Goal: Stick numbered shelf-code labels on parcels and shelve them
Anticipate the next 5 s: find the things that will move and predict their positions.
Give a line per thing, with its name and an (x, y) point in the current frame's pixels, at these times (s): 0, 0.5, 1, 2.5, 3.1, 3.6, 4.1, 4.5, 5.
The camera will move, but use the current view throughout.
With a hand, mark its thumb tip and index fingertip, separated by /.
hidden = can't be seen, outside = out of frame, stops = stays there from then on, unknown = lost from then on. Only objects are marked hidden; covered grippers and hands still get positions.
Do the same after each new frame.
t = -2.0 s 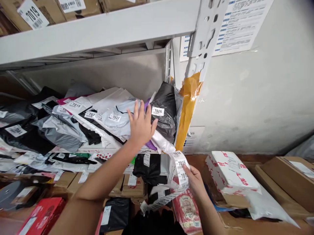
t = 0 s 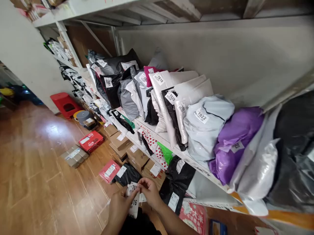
strip of numbered white labels: (133, 199) (140, 212) (137, 215) (145, 220) (137, 215) (107, 206) (96, 210) (124, 203) (126, 207)
left hand: (138, 187)/(132, 197) (141, 197)/(136, 209) (137, 195)/(136, 202) (140, 216)/(131, 230) (132, 221)/(133, 221) (105, 208)/(110, 197) unknown

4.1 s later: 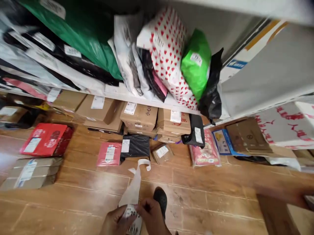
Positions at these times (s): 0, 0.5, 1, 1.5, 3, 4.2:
strip of numbered white labels: (132, 215) (148, 171) (151, 172) (152, 168) (142, 167) hidden
right hand: (135, 207)/(138, 212) (154, 164)/(155, 166) (158, 164)/(158, 165) (161, 159)/(162, 160) (165, 164)/(166, 165) (153, 175)/(151, 170)

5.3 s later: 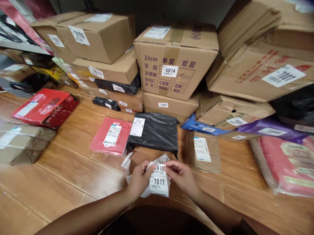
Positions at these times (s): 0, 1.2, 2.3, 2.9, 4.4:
strip of numbered white labels: (158, 181) (142, 163) (140, 169) (136, 168) (106, 175)
large flat black plastic mailer: (154, 133) (155, 132) (174, 159) (175, 152) (175, 152)
left hand: (157, 164)/(150, 172) (134, 146)/(135, 148) (144, 151)/(145, 152) (136, 169)/(139, 171) (93, 183)/(92, 176)
right hand: (162, 168)/(162, 167) (178, 128)/(173, 119) (159, 177)/(156, 173) (139, 169)/(142, 171) (116, 160)/(117, 161)

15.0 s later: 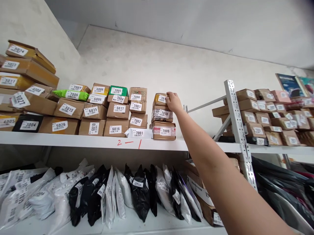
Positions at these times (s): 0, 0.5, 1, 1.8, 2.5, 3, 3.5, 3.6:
right hand: (167, 97)/(166, 92) (152, 220)/(142, 192) outside outside unknown

